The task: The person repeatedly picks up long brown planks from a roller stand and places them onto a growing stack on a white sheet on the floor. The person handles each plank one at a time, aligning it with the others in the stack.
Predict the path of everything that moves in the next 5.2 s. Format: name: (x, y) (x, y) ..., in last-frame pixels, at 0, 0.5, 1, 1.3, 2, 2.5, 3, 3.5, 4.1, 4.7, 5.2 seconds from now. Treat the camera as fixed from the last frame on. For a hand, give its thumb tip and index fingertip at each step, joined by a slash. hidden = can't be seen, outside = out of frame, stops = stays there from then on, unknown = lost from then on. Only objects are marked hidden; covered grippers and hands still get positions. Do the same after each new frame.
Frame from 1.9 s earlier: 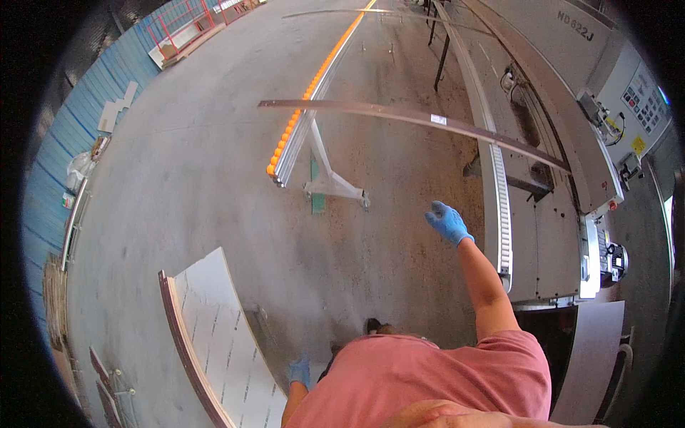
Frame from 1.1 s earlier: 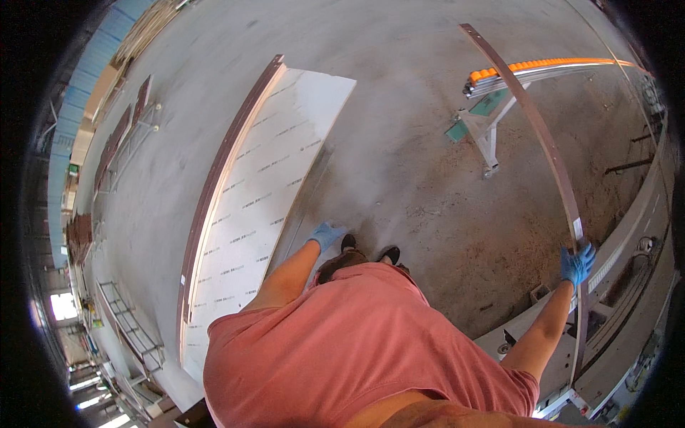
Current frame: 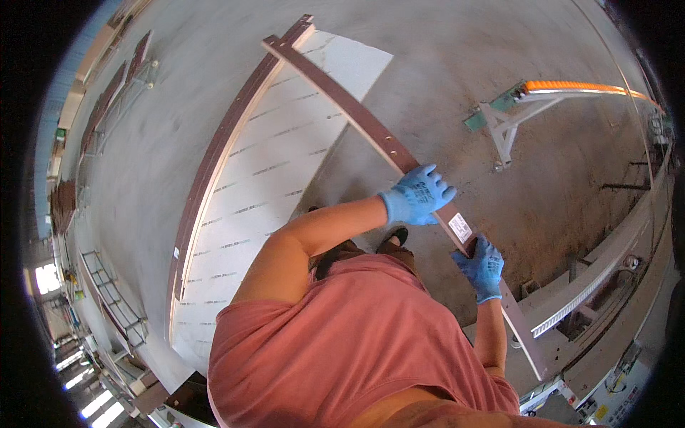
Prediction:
narrow brown plank with white label: (447, 214) (241, 173) (237, 145) (242, 145) (234, 153) stops
long brown plank with drilled holes: (636, 112) (636, 112) (636, 112) (636, 112) (636, 112) (636, 112) (636, 112) (636, 112) (636, 112) (592, 131) (578, 137)
left hand: (435, 220)/(452, 189) (277, 197)/(275, 170) (248, 184)/(235, 174) (250, 184)/(237, 176) (238, 195)/(229, 189) (239, 188)/(230, 181) (237, 188)/(227, 181) (248, 194)/(240, 187) (307, 201)/(302, 194) (372, 180)/(368, 164) (452, 151)/(458, 130)
right hand: (454, 254)/(473, 246) (328, 197)/(335, 171) (283, 136)/(274, 123) (272, 131)/(264, 122) (278, 117)/(272, 106) (280, 112)/(275, 105) (278, 111)/(273, 105) (342, 164)/(348, 149) (506, 197)/(518, 191) (583, 201)/(602, 197) (568, 210)/(580, 210)

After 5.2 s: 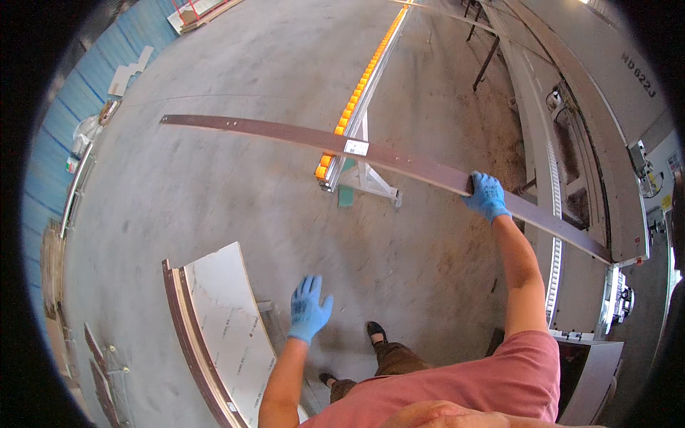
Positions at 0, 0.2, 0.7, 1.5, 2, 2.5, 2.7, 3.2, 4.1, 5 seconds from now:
long brown plank with drilled holes: (394, 159) (387, 177) (317, 289) (223, 417) (217, 422) (217, 417) (217, 416) (222, 419) (226, 423) (222, 414)
left hand: (330, 299)/(317, 277) (352, 243)/(344, 208) (303, 307)/(297, 287) outside outside outside outside outside outside outside
right hand: (466, 194)/(474, 178) (464, 212)/(474, 199) (415, 314)/(423, 291) (231, 396)/(209, 383) (206, 397)/(193, 393) (212, 393)/(203, 388) (212, 394)/(203, 389) (214, 403)/(209, 397) (222, 407)/(213, 401) (232, 408)/(220, 401)

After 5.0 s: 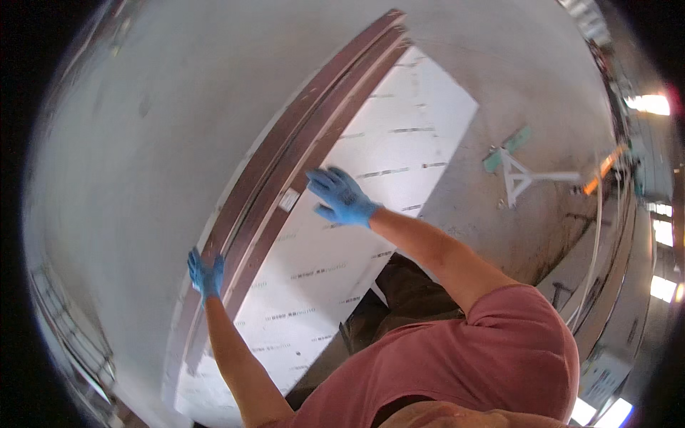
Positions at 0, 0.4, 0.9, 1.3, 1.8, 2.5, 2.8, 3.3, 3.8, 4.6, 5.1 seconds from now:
plain narrow brown plank: (598, 230) (598, 230) (598, 230) (588, 260) (555, 259) (455, 313) (352, 244) (297, 209) (290, 199) (286, 199) (284, 201)
left hand: (215, 259)/(188, 251) (279, 273)/(254, 255) (365, 284)/(345, 265) (480, 247)/(477, 223) (531, 271)/(546, 249) (385, 320)/(358, 298) (302, 294)/(272, 284) (276, 268)/(250, 263) (272, 258)/(245, 255) (246, 267)/(254, 261) (243, 270)/(247, 264)
right hand: (310, 209)/(302, 183) (468, 250)/(476, 235) (560, 272)/(575, 269) (573, 274)/(578, 272) (525, 280)/(530, 275) (456, 289)/(457, 265) (358, 234)/(341, 212) (301, 195)/(290, 187) (303, 182)/(297, 178) (313, 152)/(319, 160) (310, 154)/(315, 160)

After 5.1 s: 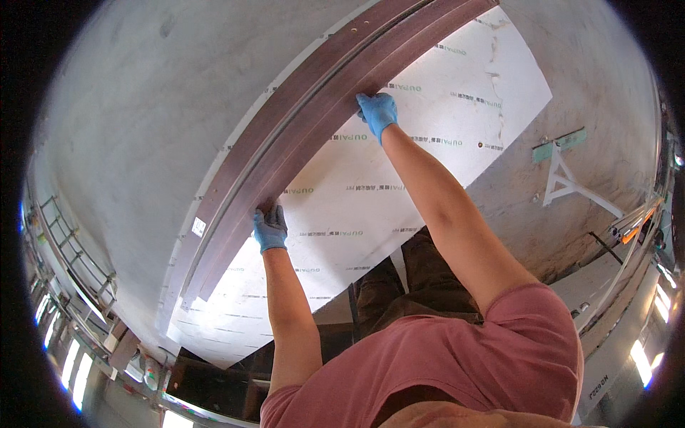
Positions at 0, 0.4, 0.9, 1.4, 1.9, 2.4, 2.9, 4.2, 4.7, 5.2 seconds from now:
plain narrow brown plank: (310, 150) (330, 131) stops
long brown plank with white label: (618, 277) (618, 277) (618, 277) (608, 256) (596, 258) (543, 280) (464, 330) (358, 221) (327, 193) (309, 189)
left hand: (253, 208)/(259, 201) (260, 208)/(272, 205) (343, 202)/(340, 202) (486, 226)/(476, 218) (598, 260)/(617, 258) (525, 268)/(538, 253) (311, 307)/(316, 268) (304, 262)/(282, 247) (283, 256)/(259, 243) (260, 263)/(238, 252)
right hand: (356, 96)/(360, 104) (409, 162)/(407, 160) (560, 263)/(568, 261) (585, 289)/(595, 288) (566, 298)/(571, 296) (509, 323)/(524, 313) (435, 329)/(464, 296) (372, 218)/(360, 195) (351, 174)/(338, 163) (362, 141)/(353, 132)

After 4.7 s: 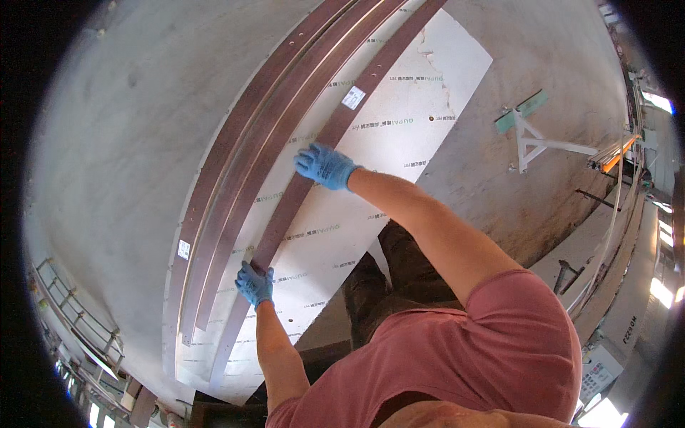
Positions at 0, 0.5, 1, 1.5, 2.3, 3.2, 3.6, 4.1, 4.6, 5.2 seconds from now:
long brown plank with white label: (294, 195) (279, 196) (274, 199) (281, 180) stops
wide brown plank with white label: (618, 209) (618, 209) (618, 209) (618, 209) (569, 226) (509, 227) (435, 249) (289, 210) (267, 186) (263, 177)
left hand: (270, 271)/(244, 263) (250, 284)/(227, 277) (243, 285)/(221, 279) (270, 276)/(246, 269) (424, 214)/(418, 193) (536, 251)/(544, 225) (394, 288)/(389, 243) (272, 251)/(245, 235) (261, 231)/(232, 219) (246, 229)/(225, 226)
right hand: (314, 174)/(300, 166) (319, 142)/(309, 136) (308, 146)/(299, 140) (391, 195)/(393, 172) (575, 258)/(588, 259) (540, 263)/(552, 245) (482, 263)/(494, 237) (317, 175)/(299, 166) (281, 153)/(271, 149) (307, 133)/(306, 122)

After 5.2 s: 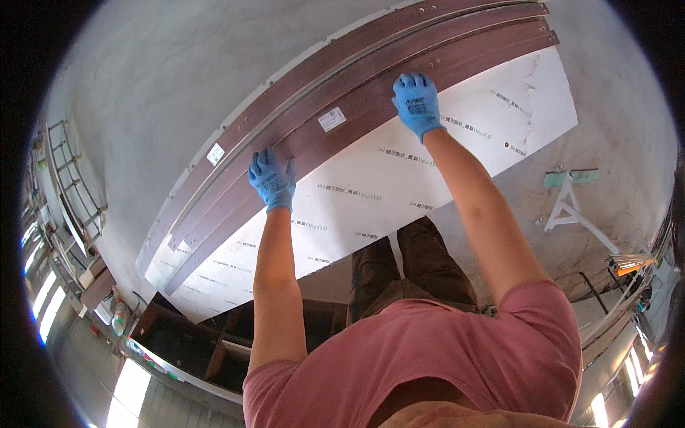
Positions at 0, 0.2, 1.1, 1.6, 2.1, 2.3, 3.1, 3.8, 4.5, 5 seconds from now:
plain wide brown plank: (623, 355) (623, 355) (623, 355) (623, 355) (623, 355) (623, 355) (572, 335) (524, 360) (388, 273) (329, 181)
left hand: (290, 160)/(270, 148) (289, 159)/(273, 149) (287, 157)/(268, 142) (299, 166)/(282, 150) (339, 203)/(337, 190) (359, 224)/(353, 211) (512, 276)/(518, 259) (495, 319)/(524, 303) (331, 204)/(313, 176) (299, 182)/(279, 158)
right hand: (395, 98)/(399, 88) (400, 88)/(401, 82) (395, 121)/(401, 103) (418, 178)/(425, 164) (493, 265)/(501, 262) (527, 296)/(536, 296) (550, 340)/(555, 340) (503, 324)/(521, 317) (384, 179)/(373, 156) (334, 143)/(323, 131)

